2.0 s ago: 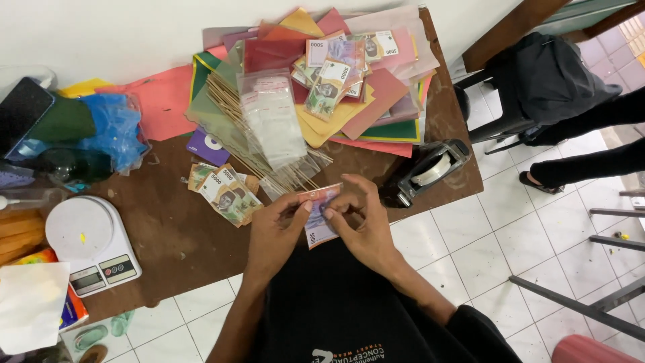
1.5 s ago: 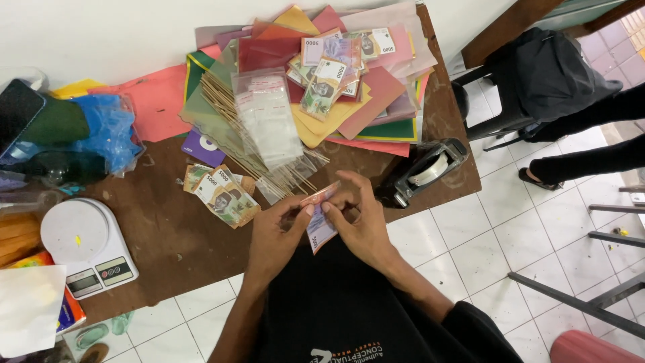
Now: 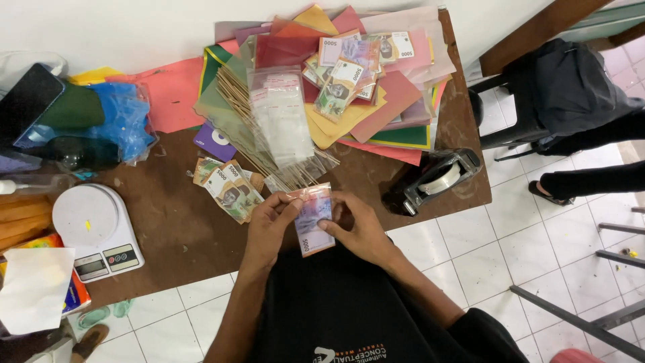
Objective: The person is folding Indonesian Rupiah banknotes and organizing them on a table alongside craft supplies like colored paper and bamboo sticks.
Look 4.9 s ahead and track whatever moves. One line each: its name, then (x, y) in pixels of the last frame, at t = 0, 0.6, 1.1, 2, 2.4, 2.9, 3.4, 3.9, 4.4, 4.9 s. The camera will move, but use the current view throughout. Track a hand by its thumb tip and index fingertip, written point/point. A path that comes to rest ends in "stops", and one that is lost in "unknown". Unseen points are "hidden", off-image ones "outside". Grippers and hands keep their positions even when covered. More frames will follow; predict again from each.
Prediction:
5000 rupiah banknote in clear sleeve: (313, 219) (325, 175) (326, 123) (338, 100) stops
5000 rupiah banknote: (233, 191) (233, 191) (233, 191) (233, 191) (233, 191) (233, 191) (233, 191) (233, 191) (236, 190) (259, 182)
clear plastic sleeve: hidden hidden (302, 175) (298, 180) (303, 190) (282, 208) (264, 211) (217, 197) (196, 198) (248, 227)
left hand: (300, 202)/(299, 203) (288, 193)/(291, 183) (283, 208)/(282, 198) (276, 206)/(278, 200) (274, 203)/(277, 198) (282, 198)/(287, 195) (259, 199)/(264, 194) (187, 194)/(193, 191) (175, 193)/(184, 192) (243, 206)/(247, 202)
right hand: (320, 225)/(327, 197) (334, 180)/(335, 180) (331, 129)/(333, 133) (305, 182)/(303, 159) (315, 182)/(309, 178) (286, 226)/(290, 199) (268, 207)/(273, 200) (252, 197)/(257, 193) (245, 205)/(250, 197) (282, 194)/(270, 190)

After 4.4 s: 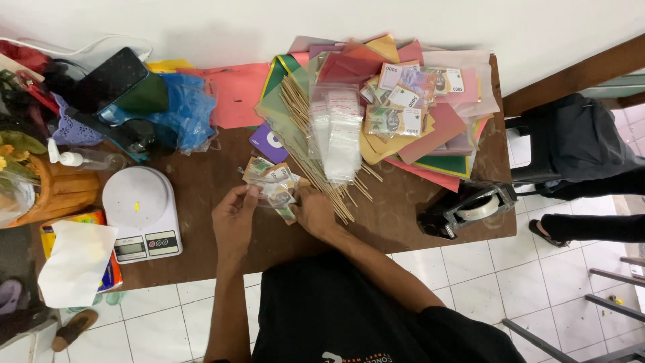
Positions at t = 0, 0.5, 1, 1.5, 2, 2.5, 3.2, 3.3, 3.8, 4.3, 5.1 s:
5000 rupiah banknote: (283, 192) (327, 188) (335, 189) (344, 203) (394, 192) (388, 219) (397, 228) (397, 228) (384, 229) (379, 233) (384, 240)
clear plastic sleeve: (276, 195) (320, 228) (323, 225) (325, 229) (332, 225) (334, 229) (338, 228) (339, 228) (338, 233) (339, 236) (347, 247)
left hand: (255, 187)/(259, 187) (314, 208)/(315, 205) (314, 199)/(315, 195) (318, 205)/(317, 202) (314, 206)/(316, 202) (329, 224)/(333, 220) (329, 229)/(335, 223) (328, 227)/(334, 223) (330, 228)/(336, 222) (330, 228)/(334, 221) (339, 239)/(342, 230)
right hand: (292, 206)/(297, 200) (345, 201)/(335, 196) (364, 198)/(374, 177) (347, 203)/(353, 209) (408, 199)/(409, 198) (403, 223)/(404, 217) (405, 230)/(408, 227) (403, 233)/(406, 228) (399, 231)/(398, 226) (396, 232)/(395, 228) (403, 236)/(400, 236)

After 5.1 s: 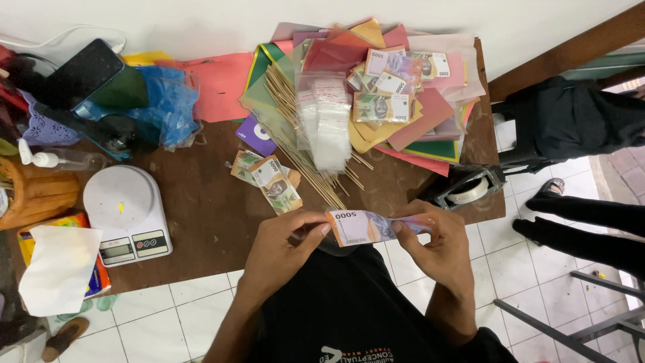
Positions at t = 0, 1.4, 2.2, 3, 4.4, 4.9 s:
5000 rupiah banknote: (375, 227) (359, 233) (341, 231) (331, 228) (328, 233) (323, 238)
clear plastic sleeve: (338, 236) (338, 240) (332, 237) (327, 232) (328, 233) (323, 237)
left hand: (329, 228)/(332, 220) (333, 234)/(338, 225) (325, 229)/(327, 224) (321, 220)/(323, 219) (325, 213)/(332, 211) (324, 209)/(331, 204)
right hand: (393, 222)/(390, 222) (369, 228)/(368, 230) (351, 221)/(352, 216) (340, 222)/(346, 223) (348, 220)/(348, 211) (332, 221)/(330, 206)

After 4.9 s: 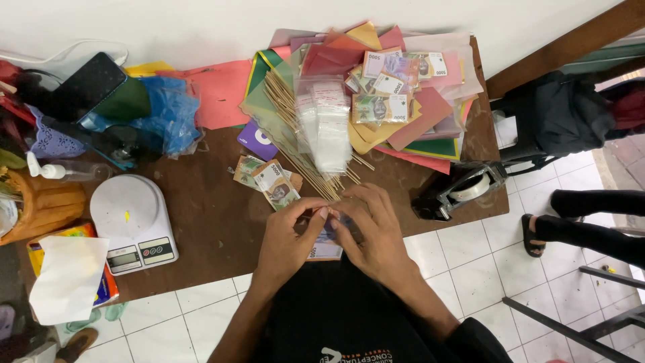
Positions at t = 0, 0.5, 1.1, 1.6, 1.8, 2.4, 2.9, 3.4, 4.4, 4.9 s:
5000 rupiah banknote: (326, 238) (321, 240) (319, 243) (320, 245) (321, 251) (318, 245) (325, 230) (323, 230) (330, 229) (355, 239)
clear plastic sleeve: (326, 237) (321, 239) (319, 242) (320, 244) (321, 248) (319, 242) (325, 230) (323, 230) (331, 229) (356, 239)
left hand: (326, 209)/(332, 204) (323, 206)/(331, 202) (319, 206)/(327, 203) (316, 206)/(322, 200) (324, 215)/(327, 207) (325, 216)/(331, 213) (322, 204)/(329, 204) (324, 206)/(327, 203) (329, 206)/(333, 205) (361, 218)/(361, 216)
right hand: (334, 221)/(332, 206) (332, 220)/(330, 209) (328, 226)/(326, 208) (336, 217)/(335, 206) (337, 217)/(336, 210) (337, 221)/(337, 214) (347, 215)/(349, 210) (353, 214)/(352, 212) (433, 203)/(476, 203) (447, 211)/(448, 210)

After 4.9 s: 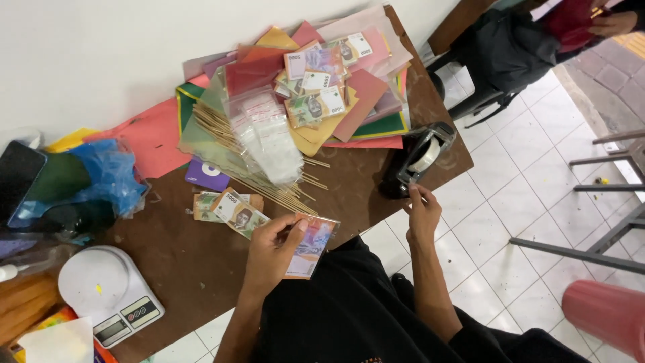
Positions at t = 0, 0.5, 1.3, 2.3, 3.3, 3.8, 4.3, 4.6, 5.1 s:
5000 rupiah banknote: (308, 247) (341, 229) (346, 220) (340, 219) (329, 200) (330, 207) (319, 195) (322, 191) (329, 194)
clear plastic sleeve: (309, 247) (342, 229) (347, 220) (341, 219) (330, 200) (330, 207) (319, 195) (322, 191) (329, 194)
left hand: (308, 226)/(311, 222) (328, 216)/(330, 211) (328, 211)/(332, 208) (325, 211)/(327, 208) (307, 195)/(310, 187) (316, 200)/(320, 192) stops
right hand: (409, 185)/(411, 183) (411, 192)/(408, 194) (406, 197)/(402, 198) (401, 200)/(400, 200) (354, 208)/(377, 163) (332, 211)/(340, 169) (322, 200)/(329, 161) stops

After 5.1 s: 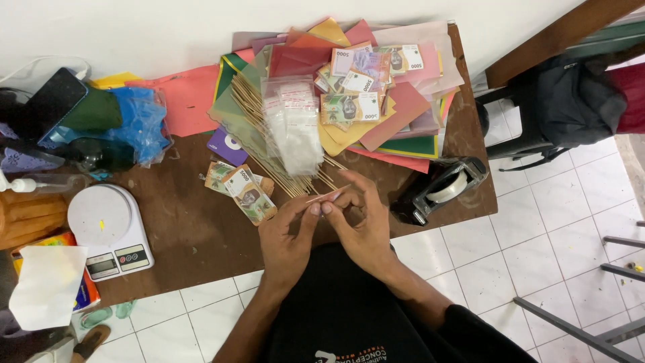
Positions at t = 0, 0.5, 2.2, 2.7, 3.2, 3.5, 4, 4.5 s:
5000 rupiah banknote: (321, 203) (320, 209) (343, 67) stops
clear plastic sleeve: (321, 203) (320, 209) (343, 67) stops
5000 rupiah banknote: (249, 195) (249, 195) (249, 195) (249, 195) (246, 191) (256, 191) (280, 189) (310, 198)
right hand: (324, 205)/(341, 168) (326, 208)/(339, 173) (351, 122)/(352, 108) (260, 209)/(268, 199) (265, 203)/(270, 192) (287, 199)/(285, 190) (305, 201)/(313, 171) (331, 190)/(328, 192)

